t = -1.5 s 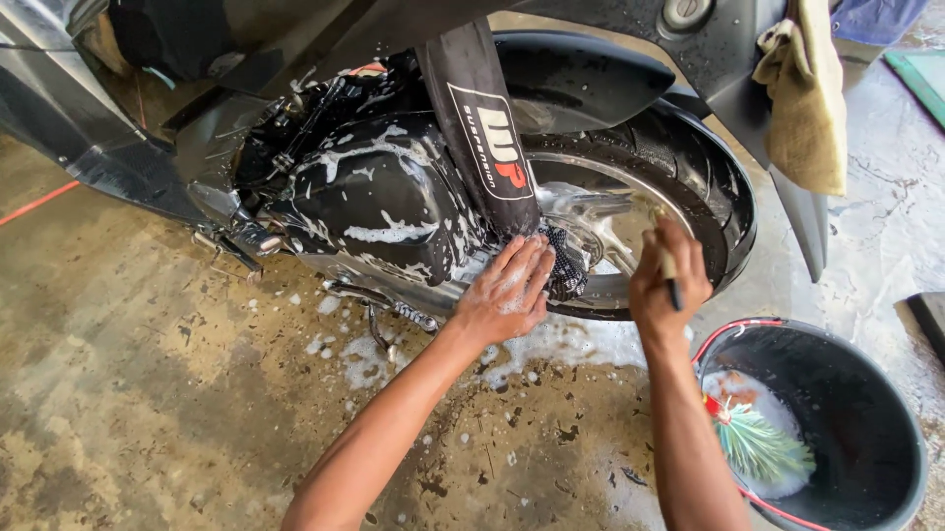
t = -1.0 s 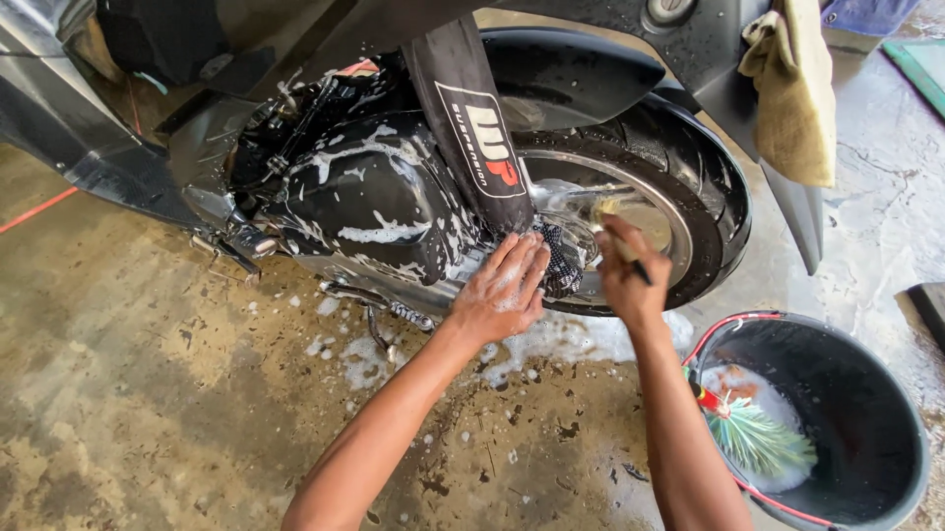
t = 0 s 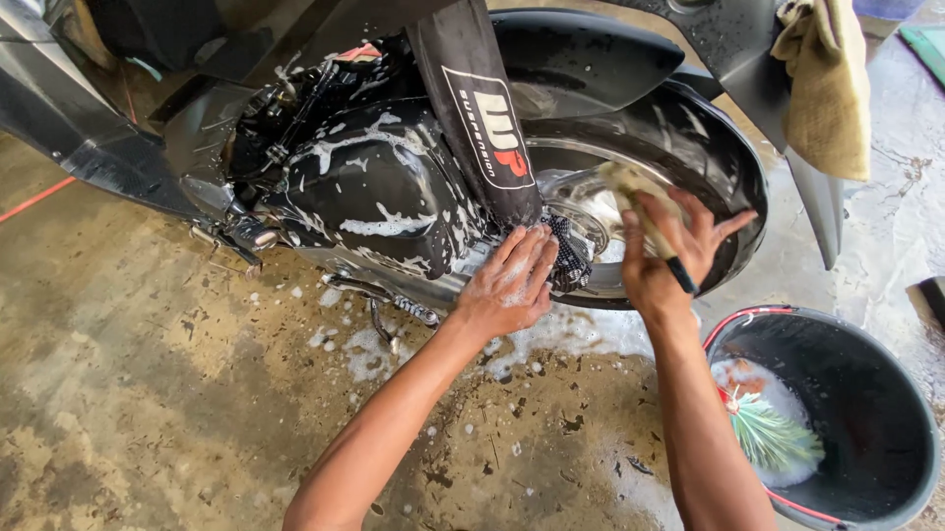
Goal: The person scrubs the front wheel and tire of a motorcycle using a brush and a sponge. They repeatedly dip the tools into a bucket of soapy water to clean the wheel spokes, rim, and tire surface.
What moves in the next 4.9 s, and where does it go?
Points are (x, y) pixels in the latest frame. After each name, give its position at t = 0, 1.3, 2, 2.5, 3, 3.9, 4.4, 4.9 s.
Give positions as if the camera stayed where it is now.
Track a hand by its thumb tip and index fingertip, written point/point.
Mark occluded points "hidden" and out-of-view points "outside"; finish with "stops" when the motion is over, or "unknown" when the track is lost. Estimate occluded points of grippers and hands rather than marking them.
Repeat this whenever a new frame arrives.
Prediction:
small wooden paintbrush: (659, 240) (668, 276) (636, 259) (631, 237) (664, 249) (645, 287) stops
right hand: (619, 210)/(637, 194) (655, 250)/(662, 239) (610, 239)/(615, 226) (603, 225)/(605, 215) (639, 233)/(646, 220) (628, 277)/(629, 265) (626, 265)/(629, 254) (615, 273)/(616, 259)

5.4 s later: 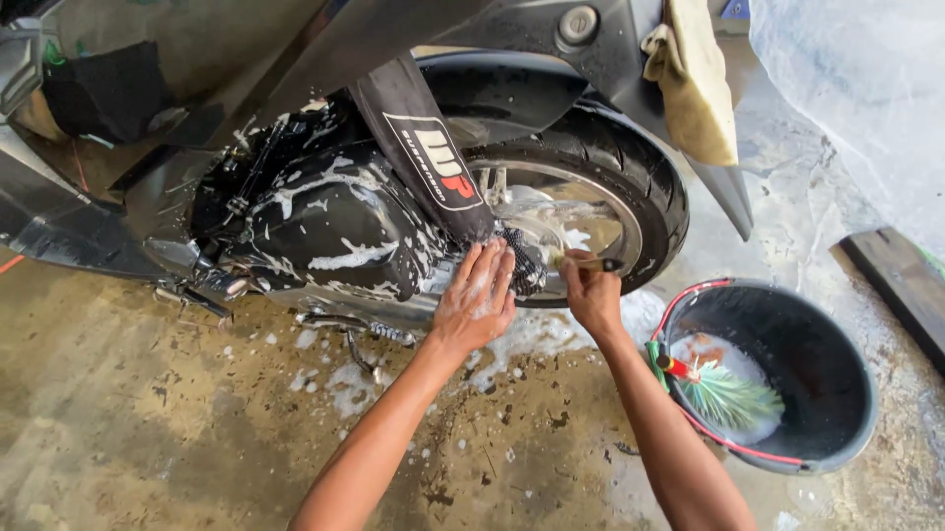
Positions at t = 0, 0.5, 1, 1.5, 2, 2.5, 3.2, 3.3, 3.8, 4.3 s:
small wooden paintbrush: (585, 264) (725, 264) hidden hidden hidden hidden (552, 444) stops
green bristle brush with red handle: (719, 392) (719, 392) (719, 392) (719, 392) (719, 392) (719, 392) (629, 383) (619, 383) (704, 284) (509, 203)
black bucket with red handle: (765, 376) (765, 376) (752, 353) (683, 370) (661, 376) (635, 389) (577, 409) (562, 414) (565, 413) (570, 411)
left hand: (509, 289)/(509, 248) (601, 333)/(607, 306) (673, 353)/(669, 311) (597, 377)/(596, 339) (597, 410)/(593, 391) (611, 394)/(607, 381) (533, 422)/(523, 409) (520, 420)/(508, 404) (550, 386)/(538, 337) (511, 291)/(493, 250)
right hand: (563, 262)/(560, 253) (694, 277)/(711, 306) (691, 366)/(677, 362) (653, 388)/(662, 377) (639, 367)/(642, 374) (630, 370)/(635, 362) (682, 403)/(670, 404) (686, 400)/(675, 395) (837, 336)/(788, 303) (541, 238)/(548, 227)

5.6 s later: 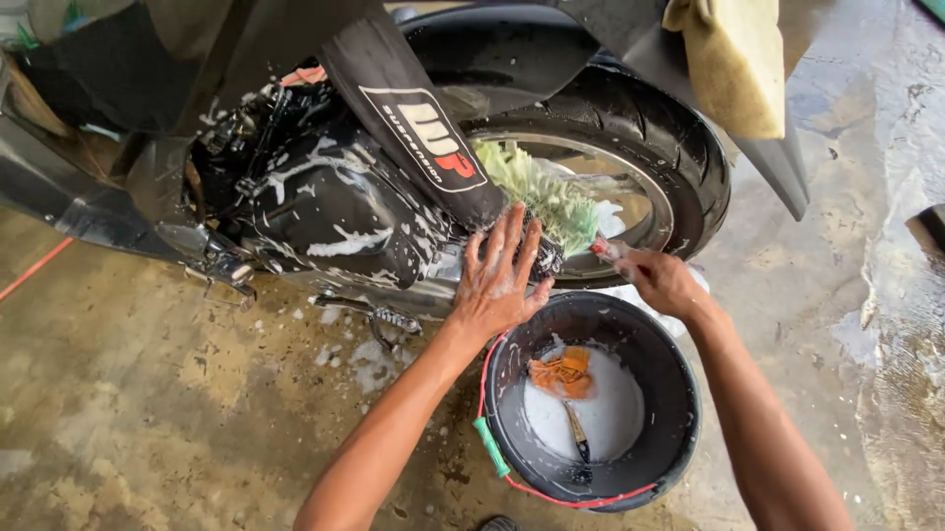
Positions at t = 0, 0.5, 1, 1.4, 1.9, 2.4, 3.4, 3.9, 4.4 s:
green bristle brush with red handle: (554, 207) (675, 244) (597, 249) (599, 241) (657, 232) (600, 211) (592, 184) (609, 213) (617, 207)
left hand: (551, 281)/(535, 219) (551, 273)/(531, 212) (533, 278)/(530, 223) (520, 280)/(523, 230) (512, 284)/(520, 239) (503, 284)/(506, 243) (491, 261)/(467, 210) (440, 257)/(426, 204) (435, 231)/(402, 182)
right hand: (625, 273)/(626, 282) (784, 286)/(793, 266) (662, 250)/(675, 240) (652, 250)/(667, 242) (750, 211)/(756, 211) (684, 257)/(692, 251) (684, 224)/(678, 212) (712, 276)/(711, 266) (712, 277)/(712, 262)

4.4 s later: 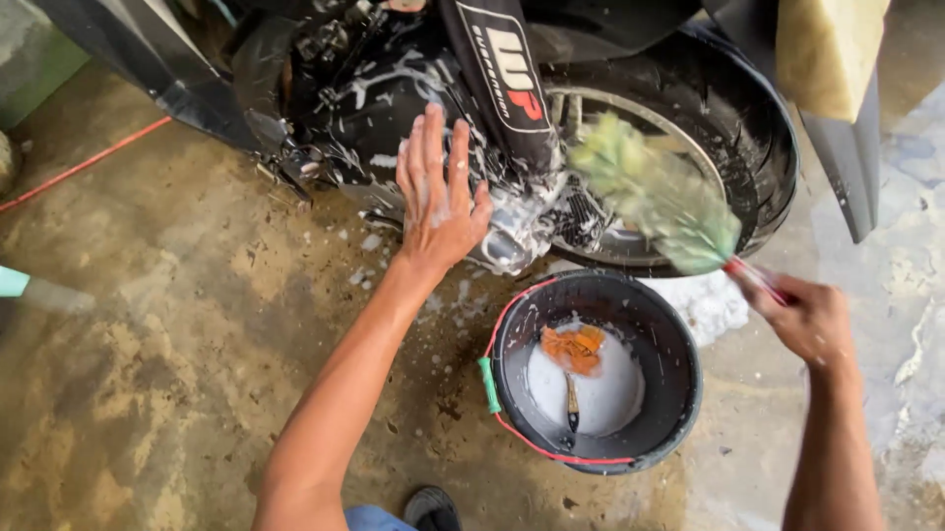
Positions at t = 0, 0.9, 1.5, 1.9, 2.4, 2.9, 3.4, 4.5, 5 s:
green bristle brush with red handle: (664, 204) (522, 203) (521, 209) (588, 267) (588, 180) (629, 195) (641, 196) (578, 154) (627, 192)
left hand: (481, 182)/(461, 124) (477, 158)/(464, 109) (481, 179)/(484, 142) (506, 228)/(507, 197) (525, 253)/(510, 195) (528, 254)/(515, 199) (533, 251)/(524, 202) (537, 248)/(540, 205) (541, 246)/(550, 201)
right hand: (744, 290)/(748, 277) (555, 296)/(549, 299) (552, 293)/(554, 301) (644, 348)/(654, 355) (665, 240)/(662, 209) (724, 268)/(711, 236) (724, 282)/(722, 266) (610, 189)/(609, 190) (706, 262)/(702, 251)

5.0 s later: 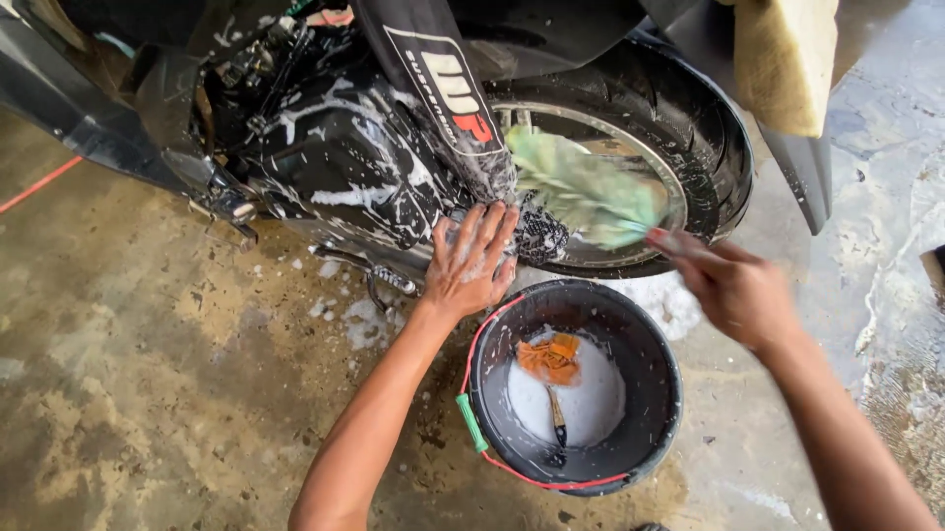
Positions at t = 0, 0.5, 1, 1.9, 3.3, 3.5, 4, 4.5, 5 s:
green bristle brush with red handle: (594, 196) (579, 203) (651, 256) (583, 220) (586, 382) stops
orange sponge cloth: (548, 358) (548, 358) (548, 358) (548, 358) hidden hidden (545, 254) (551, 202) (534, 248)
left hand: (508, 254)/(514, 208) (513, 255)/(520, 206) (521, 250)/(518, 199) (513, 247)/(518, 202) (496, 342)/(505, 303) (504, 347)/(516, 306) (489, 270)/(486, 232) (494, 265)/(488, 224) (549, 300)/(496, 243)
right hand: (677, 262)/(672, 249) (647, 296)/(644, 274) (747, 305)/(745, 282) (628, 240)/(634, 231) (540, 354)/(541, 348) (566, 360)/(571, 351) (546, 256)/(558, 232) (557, 198)/(578, 202) (546, 236)/(554, 222)

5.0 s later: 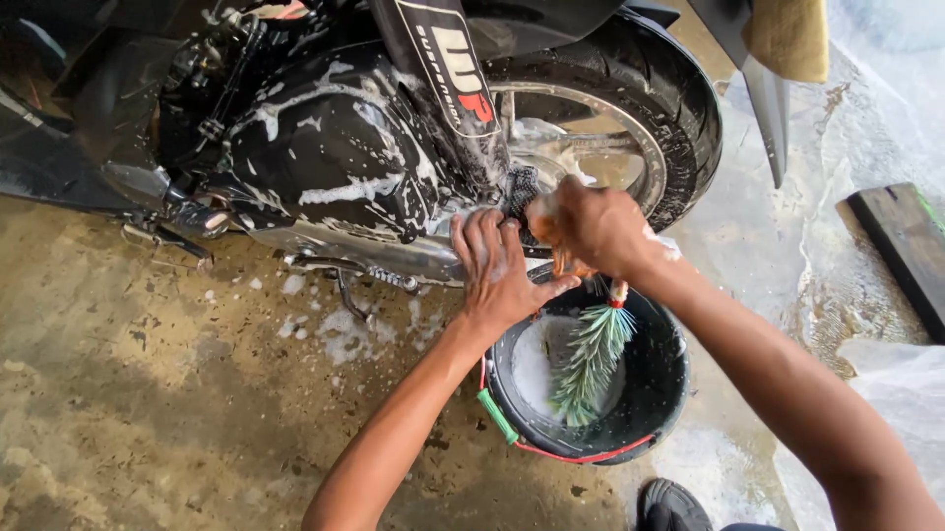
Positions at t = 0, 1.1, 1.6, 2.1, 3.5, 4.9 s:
orange sponge cloth: (549, 229) (534, 223) (546, 190) (540, 169) (537, 189) (551, 162)
left hand: (579, 274)/(516, 227) (510, 225)/(518, 217) (541, 200)/(543, 178) (499, 235)/(507, 219) (513, 249)/(506, 210) (505, 244)/(500, 223)
right hand: (561, 215)/(564, 201) (550, 228)/(548, 197) (535, 240)/(548, 199) (526, 196)/(526, 153) (539, 230)/(526, 200) (550, 199)/(539, 187)

